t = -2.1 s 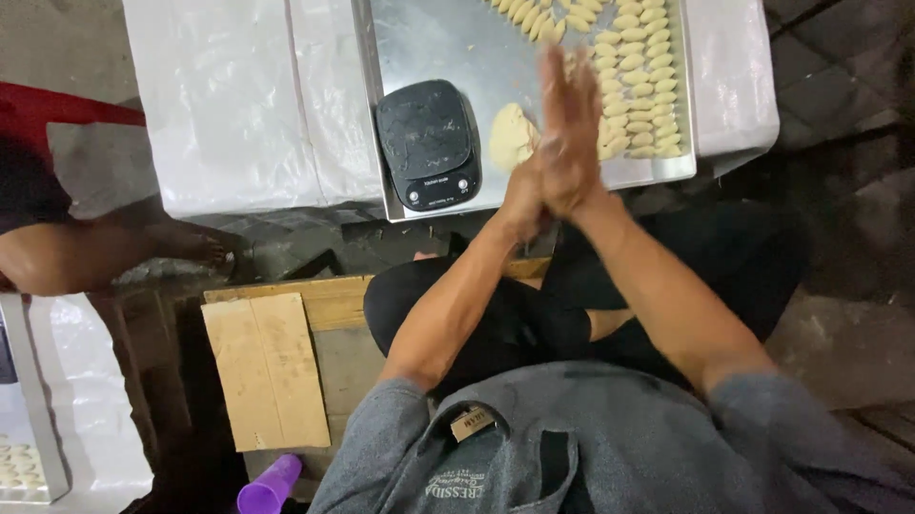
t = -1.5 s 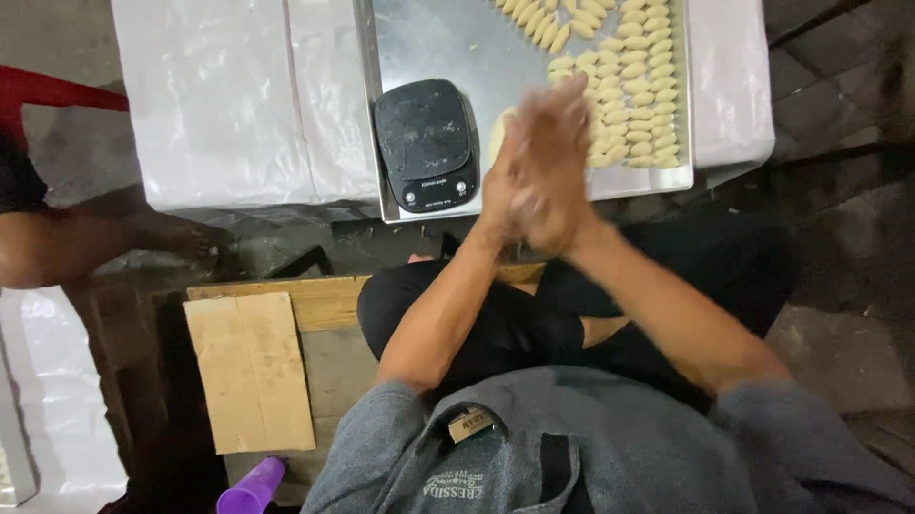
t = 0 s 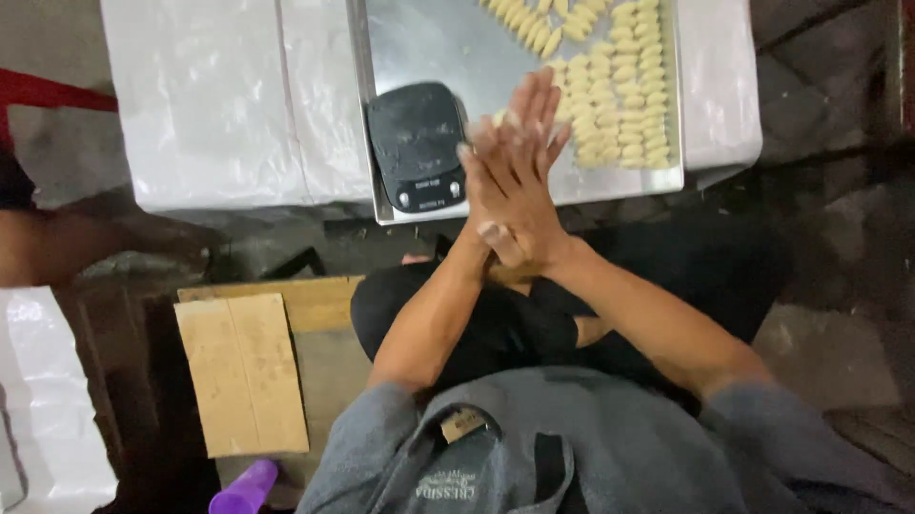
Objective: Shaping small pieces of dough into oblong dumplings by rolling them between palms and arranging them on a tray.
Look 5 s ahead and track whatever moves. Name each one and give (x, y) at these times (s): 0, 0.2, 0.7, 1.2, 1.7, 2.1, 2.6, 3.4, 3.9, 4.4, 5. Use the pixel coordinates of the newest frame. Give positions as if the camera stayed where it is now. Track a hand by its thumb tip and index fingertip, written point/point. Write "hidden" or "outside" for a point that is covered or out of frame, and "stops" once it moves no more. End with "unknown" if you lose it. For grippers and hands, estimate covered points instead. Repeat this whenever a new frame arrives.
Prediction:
small oblong dough piece: hidden hidden hidden hidden hidden hidden hidden (510, 149) (595, 127) (565, 121) (562, 111)
left hand: (492, 146)/(517, 88) (496, 133)/(525, 126) (509, 131)/(544, 116) (523, 167)/(532, 146) (501, 150)/(509, 124) (499, 137)/(542, 100) (502, 122)/(548, 83) (450, 122)/(497, 62) (413, 111)/(445, 73) (426, 106)/(454, 71) (533, 165)/(515, 111)
right hand: (487, 207)/(484, 133) (513, 145)/(515, 65) (474, 188)/(464, 109) (519, 167)/(523, 73) (513, 160)/(508, 83) (549, 118)/(549, 44) (568, 91)/(564, 29) (512, 164)/(519, 149) (587, 133)/(591, 119) (581, 124)/(575, 111) (589, 154)/(594, 153)

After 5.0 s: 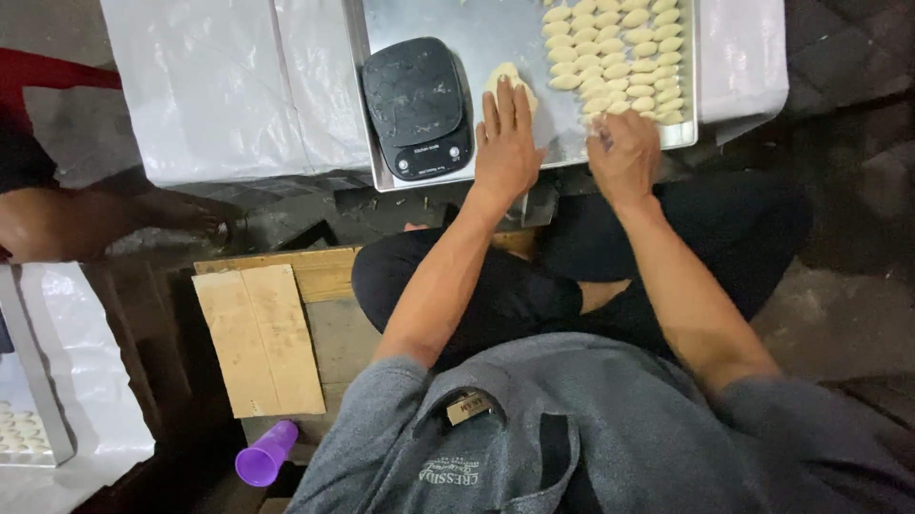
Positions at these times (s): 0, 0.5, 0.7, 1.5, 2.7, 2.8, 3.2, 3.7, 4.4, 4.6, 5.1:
large lump of dough: (509, 90) (523, 80) (528, 75) (550, 59) (637, 191) (631, 149) (580, 50) (575, 9) (568, 41) (569, 40) (542, 45)
left hand: (537, 144)/(517, 87) (535, 85)/(526, 57) (533, 36)/(519, 37) (541, 72)/(513, 27) (534, 94)/(563, 98) (544, 36)/(566, 47) outside (592, 22)/(549, 10) (600, 74)/outside (591, 69)/(573, 8) (542, 45)/(535, 20)
right hand: (595, 129)/(599, 128) (596, 143)/(604, 138) (599, 143)/(609, 145) (600, 147)/(608, 144) (631, 135)/(617, 137) (622, 106)/(616, 97) (593, 2)/outside (592, 31)/outside outside/(548, 36) outside/(551, 22) outside/(541, 25)

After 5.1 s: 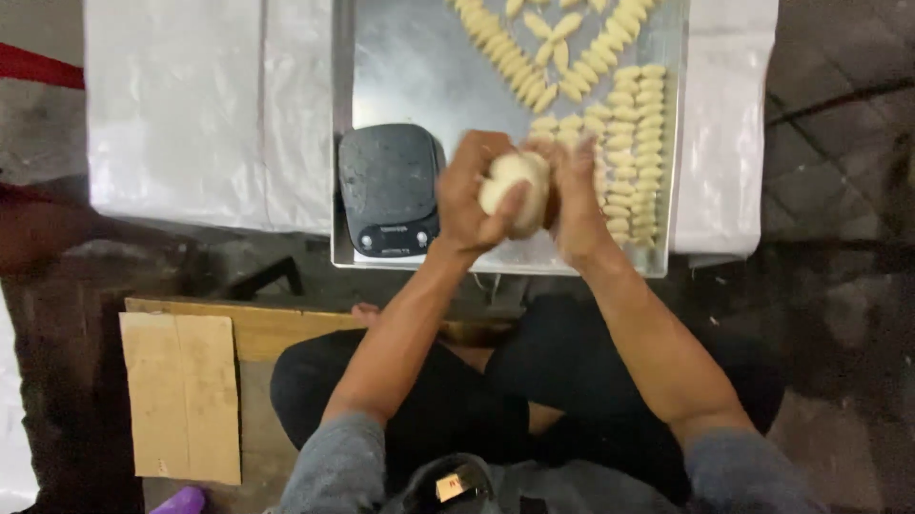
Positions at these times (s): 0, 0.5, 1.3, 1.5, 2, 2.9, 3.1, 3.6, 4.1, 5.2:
large lump of dough: (515, 191) (527, 194) (549, 181) (521, 166) (529, 187) (538, 188) (550, 174) (518, 192) (530, 181) (548, 216)
left hand: (517, 187)/(515, 155) (480, 134)/(499, 185) (532, 149)/(524, 145) (534, 151)/(516, 141) (504, 150)/(509, 143) (548, 170)/(514, 140) (580, 188)/(528, 152) (490, 139)/(507, 176) (493, 148)/(502, 140) (529, 148)/(545, 178)
right hand: (582, 143)/(527, 145) (564, 160)/(542, 166) (590, 146)/(550, 150) (571, 164)/(535, 160) (587, 147)/(553, 153) (595, 144)/(539, 144) (582, 139)/(544, 154) (542, 176)/(535, 154) (574, 157)/(561, 143) (607, 149)/(529, 126)

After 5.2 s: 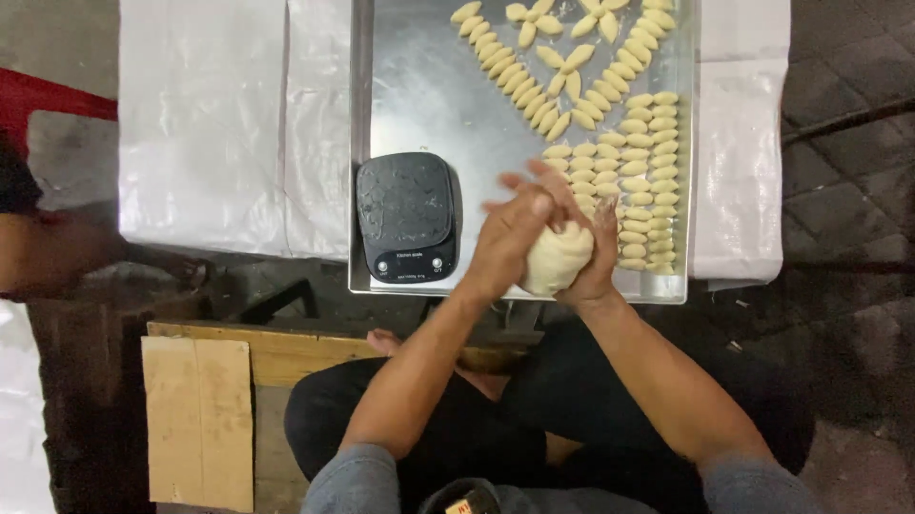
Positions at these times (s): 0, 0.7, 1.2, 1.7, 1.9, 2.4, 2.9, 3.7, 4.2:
large lump of dough: (558, 257) (512, 210) (546, 223) (542, 230) (541, 228) (545, 219) (532, 253) (532, 219) (530, 252)
left hand: (538, 195)/(554, 221) (519, 189)/(519, 189) (528, 197)/(526, 196) (506, 178)/(530, 207) (516, 174)/(544, 181) (561, 216)/(534, 196) (508, 197)/(529, 222) (512, 194)/(514, 202) (484, 182)/(548, 214)
right hand: (612, 195)/(538, 172) (571, 198)/(542, 189) (586, 207)/(573, 194) (579, 199)/(560, 170) (586, 202)/(549, 183) (577, 204)/(557, 214) (575, 208)/(524, 182) (562, 207)/(546, 205) (575, 227)/(521, 220)

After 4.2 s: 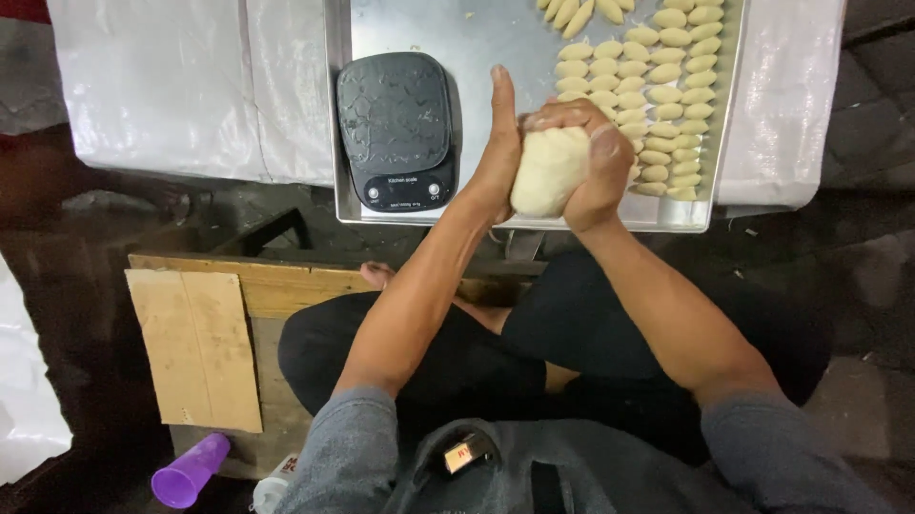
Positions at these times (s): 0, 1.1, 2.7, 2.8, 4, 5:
large lump of dough: (549, 170) (522, 179) (500, 289) (509, 256) (482, 216) (482, 216)
small dough piece: hidden hidden hidden (569, 161) (533, 140) hidden
left hand: (498, 81)/(566, 127) (543, 142)/(510, 111) (507, 186)/(493, 168) (523, 184)/(512, 153) (533, 173)/(507, 118) (408, 128)/(394, 123)
right hand: (615, 135)/(542, 129) (679, 83)/(671, 66) (581, 184)/(579, 167) (571, 178)/(568, 150) (555, 156)/(547, 131) (544, 157)/(535, 143)

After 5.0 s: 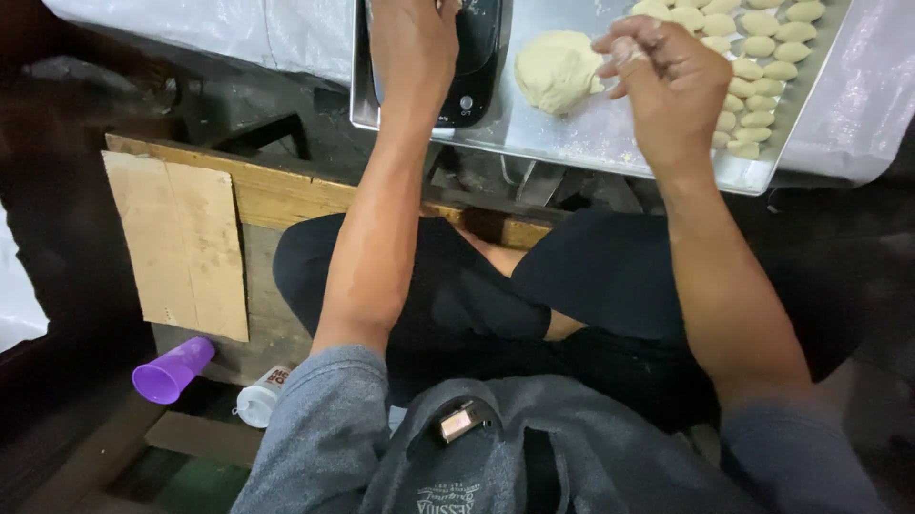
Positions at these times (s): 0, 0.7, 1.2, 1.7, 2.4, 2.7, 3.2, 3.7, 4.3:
left hand: outside (588, 65)/(595, 23) (580, 56)/(577, 32) (582, 60)/(594, 45) (573, 56)/(587, 39) (580, 48)/(596, 64) (587, 58)/(588, 23) (581, 43)/(591, 31) (572, 90)/(607, 113)
right hand: (622, 50)/(615, 28) (624, 57)/(613, 39) (608, 70)/(618, 50) (598, 67)/(619, 31) (616, 62)/(621, 45) (602, 60)/(611, 35) (607, 61)/(613, 37) (611, 64)/(616, 32) (605, 91)/outside

